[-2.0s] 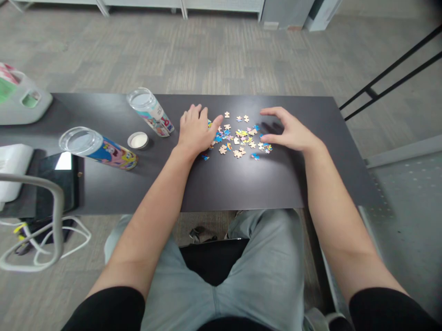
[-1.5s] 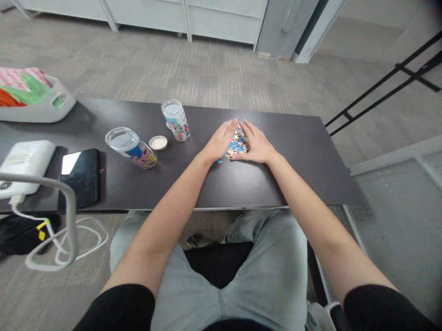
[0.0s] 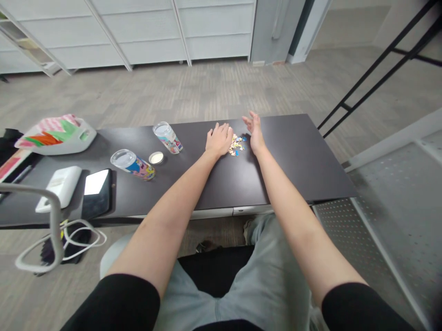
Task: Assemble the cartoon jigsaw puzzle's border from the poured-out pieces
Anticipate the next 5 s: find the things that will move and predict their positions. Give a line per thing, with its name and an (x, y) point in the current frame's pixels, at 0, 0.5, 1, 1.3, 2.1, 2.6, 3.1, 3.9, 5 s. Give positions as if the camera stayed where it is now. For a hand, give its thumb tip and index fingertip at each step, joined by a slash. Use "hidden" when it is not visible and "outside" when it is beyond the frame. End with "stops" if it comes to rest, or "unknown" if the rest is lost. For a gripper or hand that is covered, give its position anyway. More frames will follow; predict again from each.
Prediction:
pile of jigsaw pieces: (236, 144) (233, 142) (227, 140) stops
blue and white jigsaw piece: hidden hidden (243, 152) (240, 156) (226, 178) (214, 178) (201, 172) stops
blue jigsaw piece: hidden hidden (227, 156) (227, 156) (215, 167) (250, 162) hidden hidden hidden
pink jigsaw piece: hidden hidden hidden hidden hidden hidden (227, 152) (228, 164) (234, 166)
left hand: (231, 131)/(230, 126) (236, 152)/(240, 143) (232, 169)/(238, 163) (225, 164)/(230, 162) (219, 174)/(216, 159) (214, 174)/(210, 161) (208, 165)/(209, 159) (214, 173)/(213, 163) (209, 171)/(211, 163)
right hand: (255, 116)/(246, 111) (248, 124)/(244, 129) (245, 155)/(244, 152) (240, 156)/(242, 158) (221, 167)/(221, 165) (245, 162)/(257, 156) (227, 156)/(229, 154) (229, 150)/(227, 147) (234, 164)/(236, 158)

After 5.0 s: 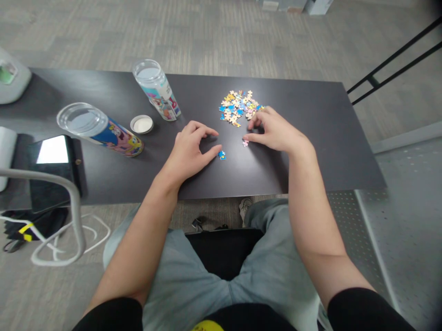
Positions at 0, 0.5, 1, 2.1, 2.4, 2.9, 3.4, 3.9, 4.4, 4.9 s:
pink jigsaw piece: (245, 143) (278, 137) (282, 132) hidden hidden hidden hidden hidden (287, 130) (287, 130)
left hand: (216, 147)/(218, 137) (208, 147)/(209, 143) (209, 147)/(210, 147) (208, 145)/(206, 142) (210, 146)/(209, 145) (215, 149)/(214, 148) stops
right hand: (245, 140)/(249, 132) (274, 131)/(286, 128) (276, 127)/(283, 125) unknown

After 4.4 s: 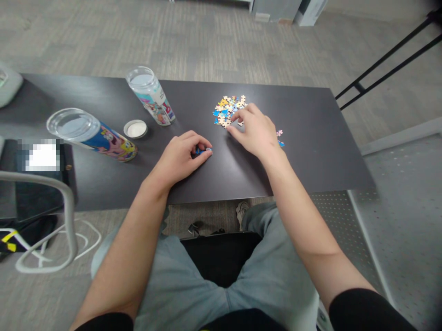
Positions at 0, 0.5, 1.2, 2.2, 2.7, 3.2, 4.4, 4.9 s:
yellow jigsaw piece: hidden hidden hidden (266, 128) (249, 131) (216, 159) stops
yellow jigsaw piece: hidden hidden hidden hidden hidden (247, 124) (223, 144) (220, 150)
right hand: (230, 127)/(230, 123) (227, 132)/(223, 130) (218, 161)/(229, 132) (263, 144)/(265, 129) (251, 148)/(246, 133) (238, 154)/(241, 130) (235, 158)/(226, 143) (239, 150)/(232, 137)

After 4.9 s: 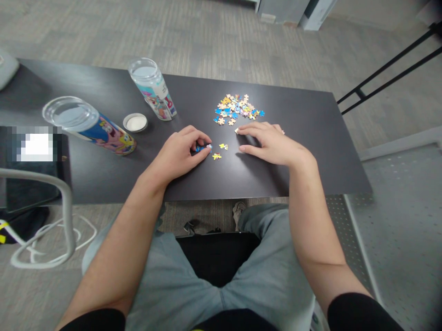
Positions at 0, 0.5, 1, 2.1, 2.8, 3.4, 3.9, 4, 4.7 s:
white and yellow jigsaw piece: (238, 131) (227, 148) (229, 150) (229, 158) stops
pink and white jigsaw piece: hidden hidden hidden (237, 128) (232, 142) (232, 147) stops
right hand: (240, 150)/(233, 137) (234, 145)/(228, 138) (228, 152)/(232, 151) (238, 133)/(234, 126) (233, 143)/(235, 138) (231, 153)/(234, 149) (232, 150)/(231, 148) (233, 151)/(232, 149) (230, 143)/(228, 136)

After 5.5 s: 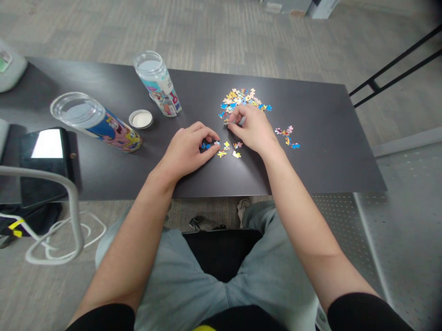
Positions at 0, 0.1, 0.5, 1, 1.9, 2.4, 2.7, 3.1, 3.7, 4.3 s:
blue and red jigsaw piece: (222, 116) (222, 116) (222, 116) (222, 116) (222, 116) (219, 139) (218, 142) (218, 138) stops
bright blue jigsaw piece: hidden hidden hidden hidden hidden hidden (240, 111) (247, 118) (236, 140) (236, 139)
left hand: (216, 147)/(217, 144) (216, 147)/(217, 143) (216, 146)/(217, 142) (216, 146)/(216, 142) (215, 146)/(216, 142) (215, 147)/(219, 133) (218, 148)/(223, 137) (218, 148)/(222, 137) (219, 148)/(222, 137) (218, 147)/(219, 133)
right hand: (228, 126)/(226, 124) (232, 128)/(230, 126) (236, 132)/(230, 120) (232, 128)/(226, 119) (233, 131)/(230, 117) (232, 145)/(223, 128) (239, 133)/(238, 115) (247, 129)/(244, 114) (238, 141)/(236, 136) (239, 126)/(238, 122)

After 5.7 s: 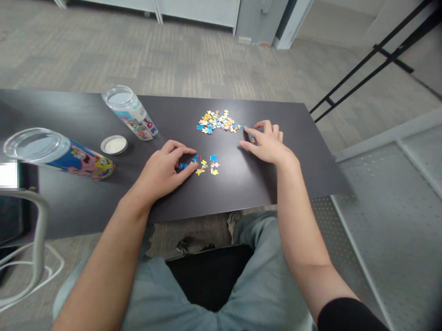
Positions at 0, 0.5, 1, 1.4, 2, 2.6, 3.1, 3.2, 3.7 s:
blue jigsaw piece: (244, 128) (254, 140) hidden hidden hidden hidden hidden hidden hidden
pale blue and pink jigsaw piece: hidden hidden hidden (235, 128) (234, 130) (226, 143) (221, 164) stops
right hand: (240, 145)/(242, 133) (241, 145)/(239, 127) (233, 146)/(230, 130) (238, 135)/(235, 129) (236, 136)/(235, 134) (230, 141)/(227, 139) (229, 144)/(231, 136) (233, 140)/(232, 134) (233, 140)/(229, 140)

